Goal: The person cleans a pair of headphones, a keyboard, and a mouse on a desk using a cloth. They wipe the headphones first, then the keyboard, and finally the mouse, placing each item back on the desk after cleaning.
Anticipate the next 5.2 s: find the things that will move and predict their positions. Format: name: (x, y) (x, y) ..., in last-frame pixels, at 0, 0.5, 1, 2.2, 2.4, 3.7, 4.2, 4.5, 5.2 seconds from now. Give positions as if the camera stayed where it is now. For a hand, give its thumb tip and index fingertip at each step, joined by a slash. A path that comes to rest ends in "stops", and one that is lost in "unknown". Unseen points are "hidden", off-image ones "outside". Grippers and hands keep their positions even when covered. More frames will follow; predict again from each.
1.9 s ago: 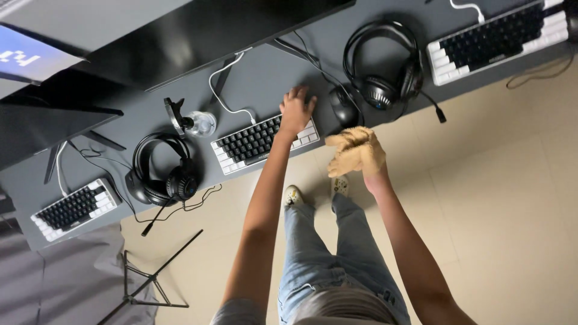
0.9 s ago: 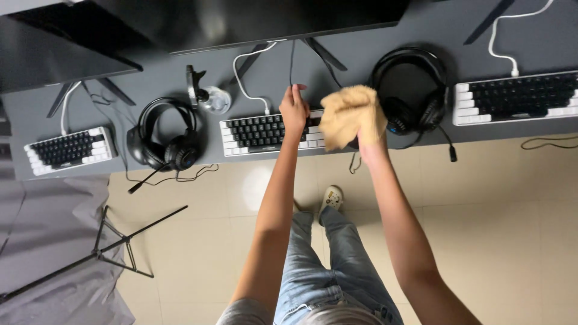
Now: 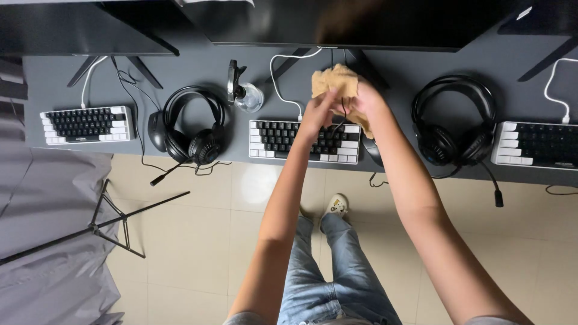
tan cleaning cloth: (338, 87) (330, 84) (327, 74) (377, 125) (377, 139) (372, 172) (372, 160) (374, 183) (384, 186)
black wired mouse: (374, 152) (374, 152) (374, 152) (374, 152) (372, 158) (360, 198) (359, 146) (360, 160) (362, 184)
left hand: (335, 91)/(343, 97) (330, 103)/(336, 106) (331, 113)/(336, 113) (354, 64)/(359, 63) (336, 48)/(342, 45) (349, 115)/(358, 107) (356, 169)/(360, 151) (338, 165)/(359, 142) (355, 178)/(361, 158)
right hand: (342, 72)/(334, 80) (332, 68)/(328, 66) (337, 46)/(330, 42) (393, 114)/(386, 104) (393, 130)/(388, 121) (374, 164)/(376, 150) (367, 163)/(366, 151) (348, 187)/(358, 177) (381, 180)/(386, 166)

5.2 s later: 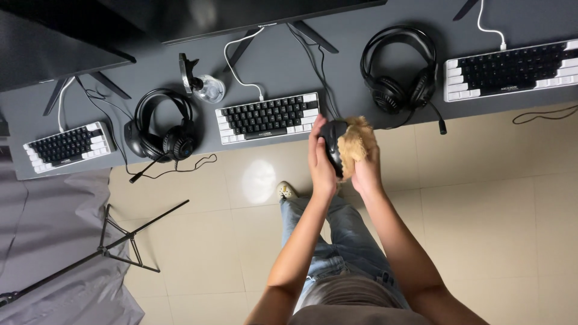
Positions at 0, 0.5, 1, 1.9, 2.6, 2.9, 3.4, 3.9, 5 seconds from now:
tan cleaning cloth: (356, 144) (350, 147) (352, 111) (375, 106) (360, 132) (348, 107) (314, 56) (308, 46) (346, 105)
black wired mouse: (334, 146) (339, 133) (316, 144) (338, 101) (354, 107) stops
left hand: (323, 140)/(326, 120) (333, 126)/(330, 119) (301, 133)/(298, 123) (348, 97)/(332, 82) (307, 55)/(311, 46) (295, 57)/(287, 44) (307, 60)/(295, 49) (321, 67)/(304, 59) (330, 82)/(335, 81)
right hand: (351, 139)/(354, 125) (344, 143)/(345, 137) (326, 109)/(332, 103) (366, 101)/(376, 102) (353, 133)/(358, 124) (360, 124)/(351, 109) (307, 48)/(305, 55) (312, 11)/(308, 16) (342, 92)/(340, 91)

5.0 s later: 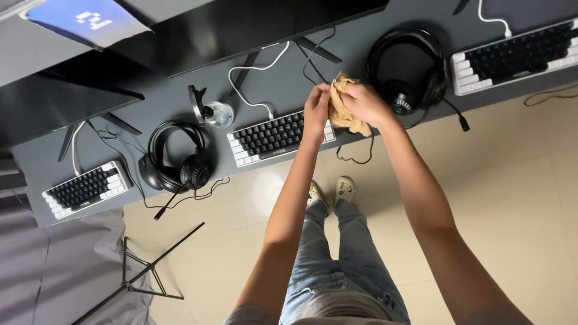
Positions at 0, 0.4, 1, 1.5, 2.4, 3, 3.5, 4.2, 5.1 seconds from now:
tan cleaning cloth: (346, 107) (364, 153) (385, 187) (405, 206) (431, 181) (517, 169) (417, 175) (421, 154) (405, 161)
left hand: (327, 88)/(332, 86) (328, 105)/(334, 99) (372, 171)/(377, 168) (348, 117)/(355, 115) (392, 134)/(406, 129) (409, 133)/(413, 123) (432, 162)/(437, 152) (385, 162)/(393, 152) (420, 201)/(414, 198)
right hand: (340, 95)/(338, 94) (363, 143)/(357, 138) (384, 180)/(376, 169) (409, 198)/(407, 202) (431, 181)/(437, 186) (547, 184)/(522, 145) (444, 155)/(428, 152) (434, 141)/(418, 139) (416, 146)/(407, 142)

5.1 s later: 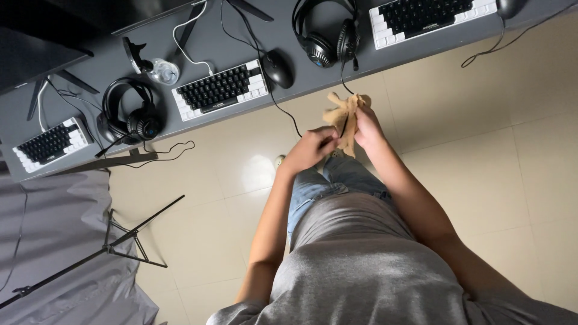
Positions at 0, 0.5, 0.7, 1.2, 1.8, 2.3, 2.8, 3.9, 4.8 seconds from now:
tan cleaning cloth: (347, 118) (353, 120) (347, 123) (348, 123) (341, 109) (338, 103) (340, 104) (391, 86) (348, 85)
black wired headphones with microphone: (326, 31) (326, 31) (326, 31) (326, 31) (326, 31) (326, 31) (338, 24) (333, 52) (309, 40)
left hand: (337, 142)/(333, 140) (331, 155)/(341, 147) (340, 144)/(348, 140) (335, 143)/(343, 139) (332, 160)/(340, 156) (352, 135)/(355, 131) (357, 45)/(345, 33) (306, 59)/(318, 35) (319, 17)/(366, 24)
right hand: (355, 103)/(347, 100) (362, 101)/(355, 104) (354, 111)/(343, 117) (356, 110)/(347, 110) (346, 96)/(340, 96) (344, 88)/(340, 90) (345, 79)/(340, 80) (390, 96)/(388, 80) (320, 113)/(334, 77)

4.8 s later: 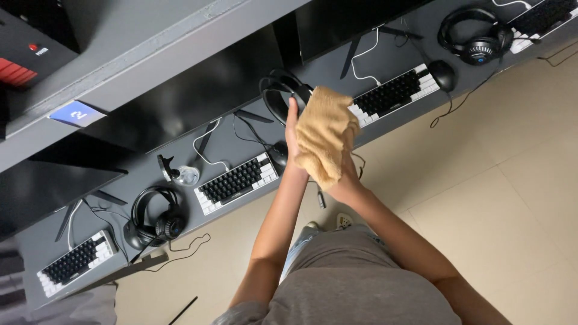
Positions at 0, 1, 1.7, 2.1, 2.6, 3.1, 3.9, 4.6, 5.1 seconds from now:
tan cleaning cloth: (323, 135) (335, 168) (342, 128) (344, 121) (362, 143) (350, 144) (356, 144) (325, 134) (351, 150)
black wired headphones with microphone: (291, 97) (286, 107) (332, 146) (349, 154) (350, 136) (308, 108) (361, 111) (371, 152) (350, 109)
left hand: (297, 97)/(328, 97) (282, 96)/(278, 83) (343, 161)/(342, 148) (342, 190)/(341, 173) (330, 159)/(335, 142) (295, 125)/(288, 120) (324, 139)/(316, 114) (350, 170)/(340, 150) (318, 126)/(310, 109)
right hand: (307, 158)/(313, 132) (334, 170)/(339, 168) (331, 145)/(336, 120) (368, 110)/(354, 111) (393, 128)/(350, 125) (347, 142)/(338, 141) (331, 146)/(323, 140) (342, 161)/(327, 142) (313, 175)/(322, 169)

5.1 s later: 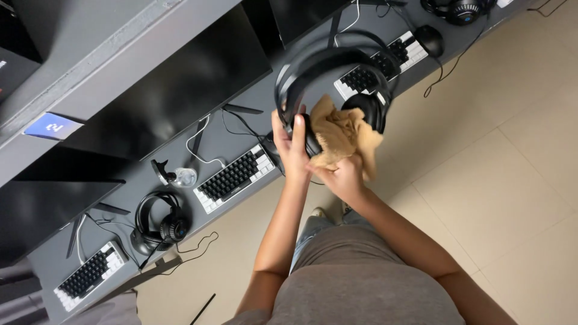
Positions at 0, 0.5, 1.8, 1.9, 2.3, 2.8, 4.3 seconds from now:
tan cleaning cloth: (343, 137) (363, 156) (332, 138) (318, 148) (325, 136) (319, 134) (356, 106)
black wired headphones with microphone: (334, 95) (328, 116) (311, 101) (322, 100) (344, 98) (350, 108) (342, 134)
left hand: (304, 117)/(293, 99) (297, 119)/(308, 112) (287, 125)/(293, 116) (291, 125)/(295, 117) (306, 120)/(303, 108) (305, 120)/(305, 109) (344, 147)/(329, 131)
right hand: (306, 168)/(315, 161) (379, 118)/(369, 127) (349, 160)/(334, 125) (332, 170)/(314, 138) (315, 113)/(311, 121) (311, 124)/(307, 115) (350, 129)/(348, 115)

